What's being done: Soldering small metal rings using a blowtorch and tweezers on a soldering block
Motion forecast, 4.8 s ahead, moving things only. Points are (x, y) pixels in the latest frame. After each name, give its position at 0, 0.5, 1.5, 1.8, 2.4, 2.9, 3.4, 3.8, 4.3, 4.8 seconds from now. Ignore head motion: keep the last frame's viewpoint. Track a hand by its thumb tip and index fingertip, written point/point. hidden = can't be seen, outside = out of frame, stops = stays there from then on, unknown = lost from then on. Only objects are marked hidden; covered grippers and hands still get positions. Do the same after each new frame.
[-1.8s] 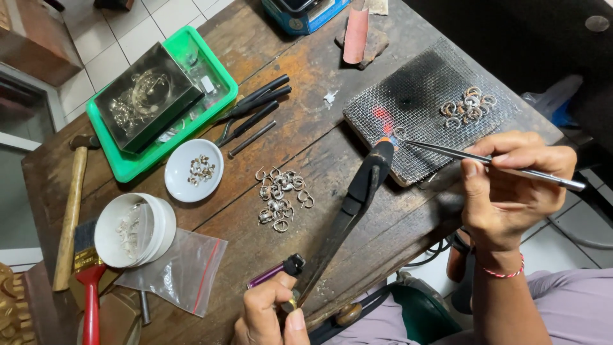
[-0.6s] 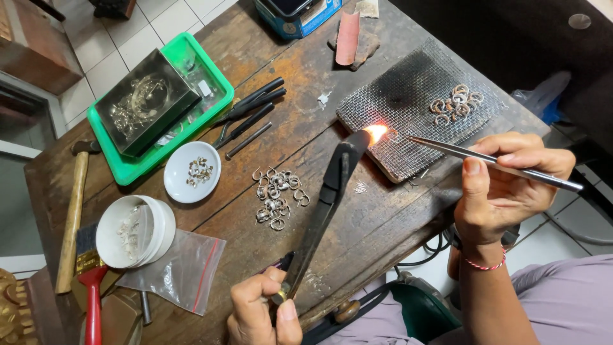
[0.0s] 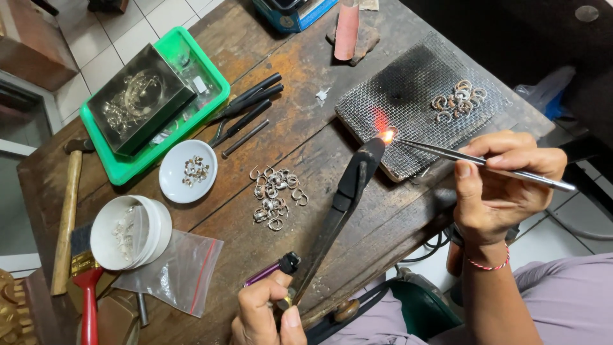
black blowtorch: (335, 217) (322, 213) (302, 206) (332, 210) (331, 216) (334, 215) (327, 212) (340, 216) (319, 209) (337, 215)
left hand: (290, 306)/(281, 294) (286, 304)/(272, 293) (279, 297)/(265, 284) (290, 299)/(278, 288) (288, 305)/(279, 293) (292, 304)/(283, 292) (288, 305)/(277, 293) (296, 304)/(287, 290) (287, 301)/(271, 289) (295, 303)/(284, 290)

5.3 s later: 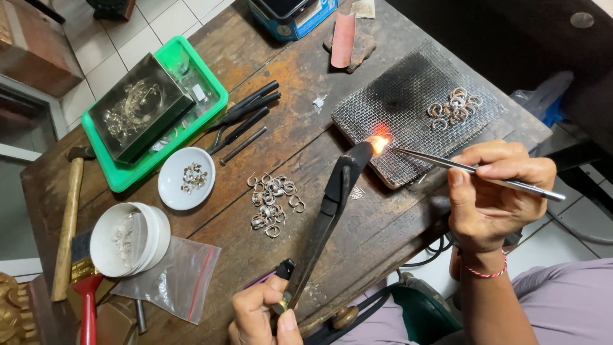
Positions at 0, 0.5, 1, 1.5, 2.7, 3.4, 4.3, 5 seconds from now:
black blowtorch: (325, 219) (318, 219) (336, 223) (329, 222) (328, 221) (329, 221) (286, 212) (302, 211)
metal tweezers: (477, 172) (479, 172) (481, 173) (480, 172) (479, 171) (480, 171) (423, 222) (418, 219)
left hand: (286, 311)/(275, 298) (286, 311)/(271, 299) (294, 309)/(284, 298) (290, 311)/(280, 299) (290, 312)/(279, 299) (290, 310)/(280, 299) (262, 323)/(248, 306) (272, 319)/(259, 300)
right hand: (458, 168)/(488, 173) (461, 166)/(490, 172) (461, 166)/(493, 171) (462, 167)/(492, 172) (460, 166)/(492, 173) (461, 166)/(493, 171) (406, 218)/(434, 224) (402, 219)/(424, 221)

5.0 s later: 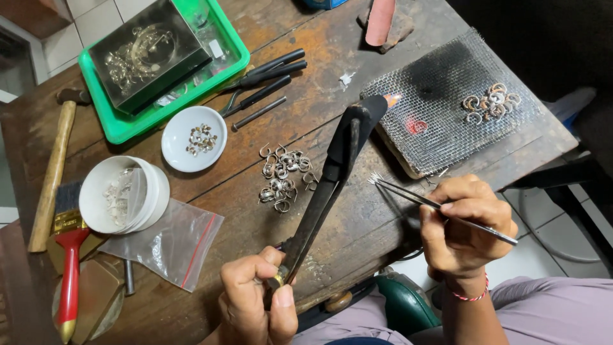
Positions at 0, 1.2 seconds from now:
metal tweezers: (445, 210) (511, 155)
right hand: (426, 208)/(451, 212) (495, 144)/(525, 158)

